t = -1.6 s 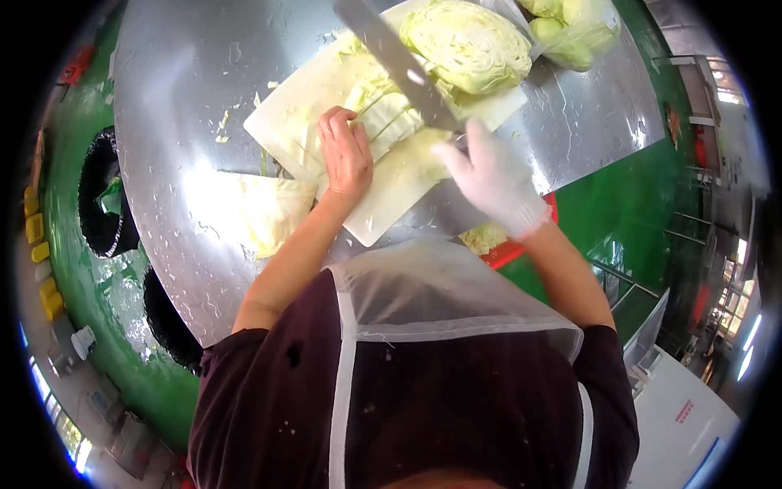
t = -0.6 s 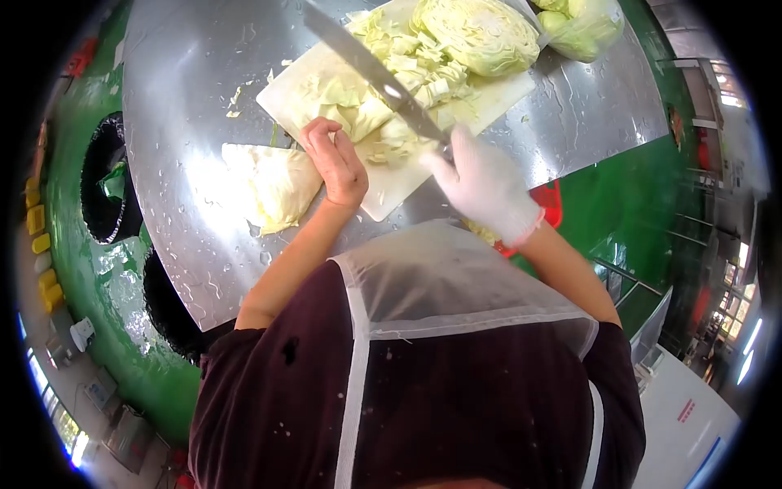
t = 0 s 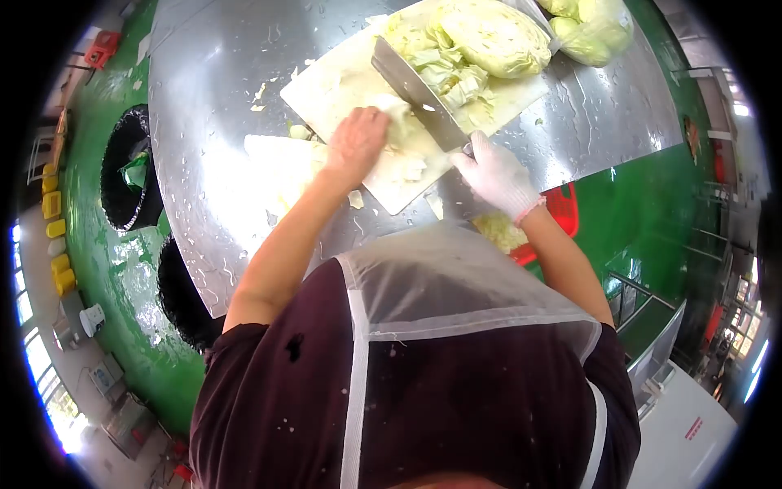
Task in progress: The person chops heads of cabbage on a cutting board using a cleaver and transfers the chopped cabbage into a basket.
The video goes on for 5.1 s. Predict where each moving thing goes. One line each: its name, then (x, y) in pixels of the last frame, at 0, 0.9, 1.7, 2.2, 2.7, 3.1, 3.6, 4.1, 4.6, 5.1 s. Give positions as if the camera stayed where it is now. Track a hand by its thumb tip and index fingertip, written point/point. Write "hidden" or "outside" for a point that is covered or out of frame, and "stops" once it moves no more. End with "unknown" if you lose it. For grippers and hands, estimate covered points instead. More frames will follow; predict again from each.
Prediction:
steel cleaver: (422, 98) (387, 127) (514, 88) (455, 47) (520, 115) (602, 205) (592, 259) (612, 239) (655, 221) (620, 169)
sliced cabbage portion: (403, 110) (425, 106) (425, 94) (427, 99) (495, 153) (561, 194) (552, 221) hidden hidden hidden
left hand: (376, 137)/(378, 119) (417, 191)/(395, 153) (421, 38)/(419, 33) (421, 163)/(378, 82) (485, 203)/(489, 125) (558, 221)/(589, 187) (552, 148)/(554, 122) (506, 214)/(514, 174) (523, 171)/(526, 132) (395, 184)/(430, 121)
right hand: (457, 157)/(473, 155) (439, 175)/(455, 170) (546, 143)/(553, 143) (511, 82)/(510, 77) (572, 145)/(572, 138) (613, 240)/(617, 237) (573, 290)/(572, 294) (583, 269)/(586, 271) (616, 249)/(620, 250) (590, 213)/(596, 210)

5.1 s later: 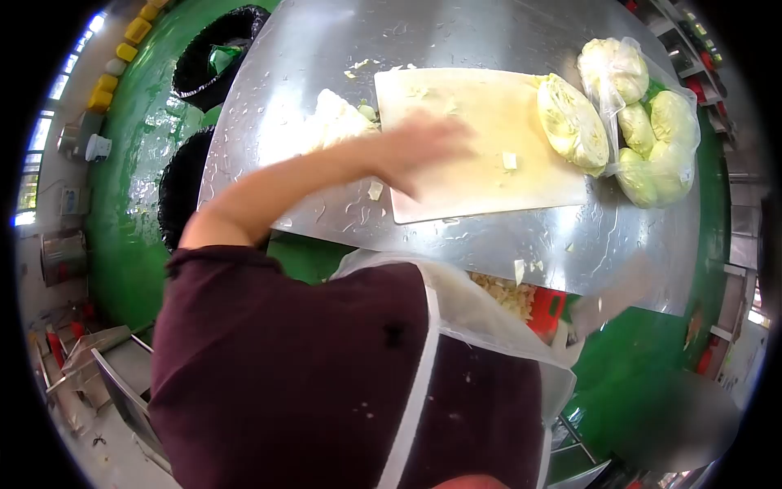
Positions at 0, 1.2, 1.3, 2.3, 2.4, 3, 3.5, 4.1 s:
steel cleaver: (611, 297) (531, 164) (533, 149) (475, 132) (474, 130) (490, 133) (551, 232) (560, 243)
pale cabbage wedge: (336, 122) (457, 135) (458, 136) (446, 139) (447, 139) (452, 142) (480, 144) (488, 146)
left hand: (415, 197)/(473, 162) (449, 135)/(437, 100) (439, 133)/(434, 99) (410, 145)/(410, 120) (405, 146)/(406, 121) (411, 112)/(421, 99) (441, 124)/(503, 152) (495, 171)/(545, 179)
right hand: (564, 322)/(571, 323) (518, 220)/(527, 232) (518, 214)/(526, 227) (484, 191)/(500, 199) (484, 187)/(502, 196) (488, 205)/(501, 216) (513, 281)/(528, 284) (521, 284)/(529, 288)

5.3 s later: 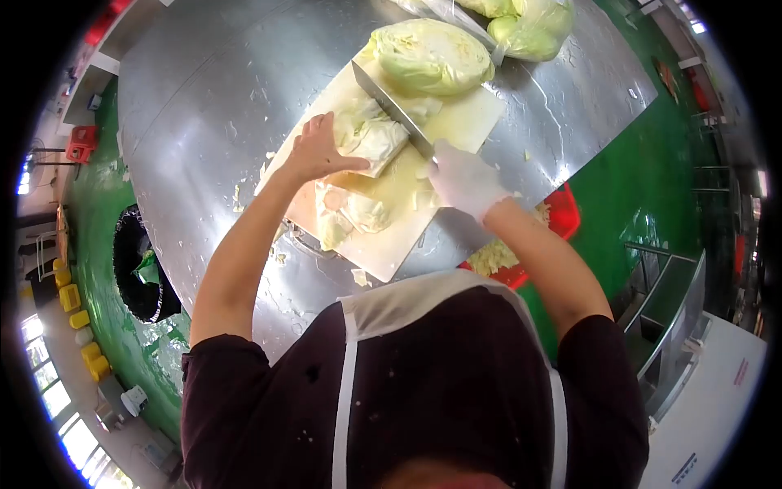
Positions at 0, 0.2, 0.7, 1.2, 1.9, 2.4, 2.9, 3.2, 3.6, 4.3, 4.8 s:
steel cleaver: (396, 114) (401, 107) (380, 105) (364, 113) (337, 159) (357, 148) (334, 203) (325, 214) (349, 211) (345, 203) (356, 184)
pale cabbage wedge: (364, 153) (360, 156) (350, 165) (342, 180) (336, 196) (338, 230) (359, 220) (371, 208) (371, 208) (371, 208) (380, 165)
cabbage core piece: hidden hidden hidden hidden (322, 212) (328, 240) (335, 247) (344, 249) (344, 249) (355, 251) (311, 251)
left hand: (365, 168)/(328, 112) (371, 177)/(326, 118) (362, 176)/(320, 131) (345, 179)/(308, 147) (332, 216)/(309, 196) (342, 237)/(316, 222) (345, 244)/(320, 237) (333, 255)/(321, 247) (350, 259)/(342, 258) (363, 249)/(345, 228) (281, 248)/(302, 234)
right hand: (433, 164)/(447, 157) (433, 158)/(448, 154) (422, 157)/(436, 151) (413, 168)/(427, 160) (397, 194)/(411, 183) (407, 209)/(424, 197) (388, 236)/(405, 222) (381, 246)/(397, 233) (400, 243)/(415, 230) (402, 238)/(415, 228) (407, 229)/(421, 221)

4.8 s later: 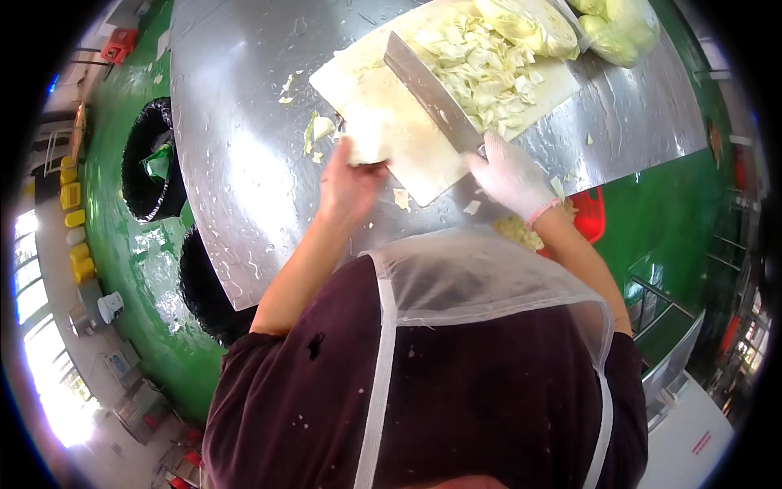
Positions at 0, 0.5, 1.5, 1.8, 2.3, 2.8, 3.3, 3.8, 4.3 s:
steel cleaver: (434, 97) (473, 53) (458, 133) (449, 99) (534, 59) (510, 30) (483, 62) (589, 143) (630, 231)
pale cabbage wedge: (480, 73) (466, 77) (474, 80) (468, 79) (478, 84) (474, 86) (472, 110) (566, 169) (619, 213)
small cabbage scrap: (323, 127) (323, 127) (295, 167) (323, 168) hidden hidden hidden hidden hidden
left hand: (328, 140)/(355, 134) (218, 207)/(191, 201) (287, 156)/(294, 148) (311, 158)/(318, 149) (453, 141)/(415, 72) (440, 110)/(392, 43) (440, 165)/(424, 71) (540, 204)/(555, 133) (602, 227)/(635, 211)
right hand: (475, 156)/(488, 155) (509, 135)/(524, 131) (533, 145)/(534, 143) (525, 119)/(525, 116) (583, 103)/(584, 103) (565, 82)/(564, 82) (553, 90)/(552, 89) (629, 184)/(628, 179) (622, 274)/(624, 274)

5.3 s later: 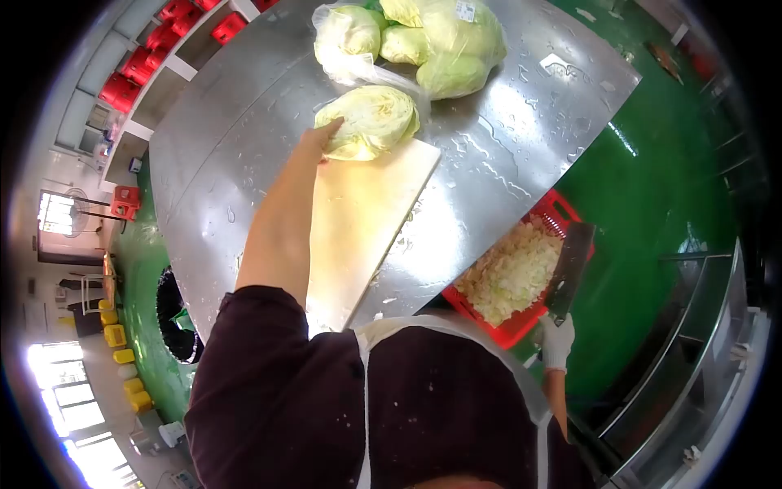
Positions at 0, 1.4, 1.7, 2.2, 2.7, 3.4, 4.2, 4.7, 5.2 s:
steel cleaver: (569, 271) (373, 154) (393, 184) (354, 205) (360, 214) (314, 207) (323, 230) (297, 220) (338, 239)
green cabbage half: (368, 122) (322, 234) (341, 246) (348, 246) (345, 246) stops
left hand: (338, 118)/(323, 125) (273, 249)/(254, 243) (293, 257)/(280, 241) (339, 244)/(332, 225) (336, 243)/(331, 226) (328, 240)/(325, 231) (310, 249)/(303, 240) stops
right hand: (545, 317)/(552, 315) (393, 205)/(411, 201) (418, 237)/(436, 226) (396, 242)/(414, 239) (399, 246)/(413, 241) (359, 237)/(372, 229) (373, 274)/(392, 264) (335, 252)/(348, 240) (377, 282)/(393, 269)

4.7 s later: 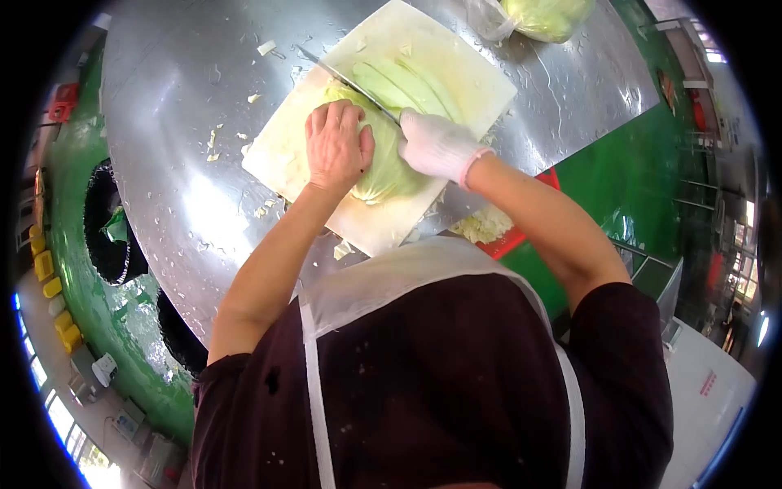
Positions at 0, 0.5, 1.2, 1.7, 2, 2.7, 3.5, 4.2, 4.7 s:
steel cleaver: (354, 87) (403, 125) (371, 122) (380, 127) (386, 138) (317, 115) (356, 171) (335, 136) (432, 64)
green cabbage half: (385, 131) (391, 132) (381, 126) (384, 127) (390, 129) (379, 123) (382, 127) (384, 121) (389, 113)
left hand: (364, 128)/(361, 112) (361, 125)/(359, 112) (352, 132)/(350, 117) (355, 130)/(354, 118) (345, 136)/(347, 124) (345, 152)/(345, 137) (333, 168)/(334, 158) (342, 172)/(332, 156) (384, 112)/(311, 106)
right hand: (404, 139)/(417, 130) (447, 187)/(460, 177) (432, 179)/(443, 164) (424, 161)/(431, 151) (437, 189)/(448, 184) (371, 155)/(383, 148) (430, 219)/(443, 211) (388, 186)/(404, 176) (478, 104)/(476, 100)

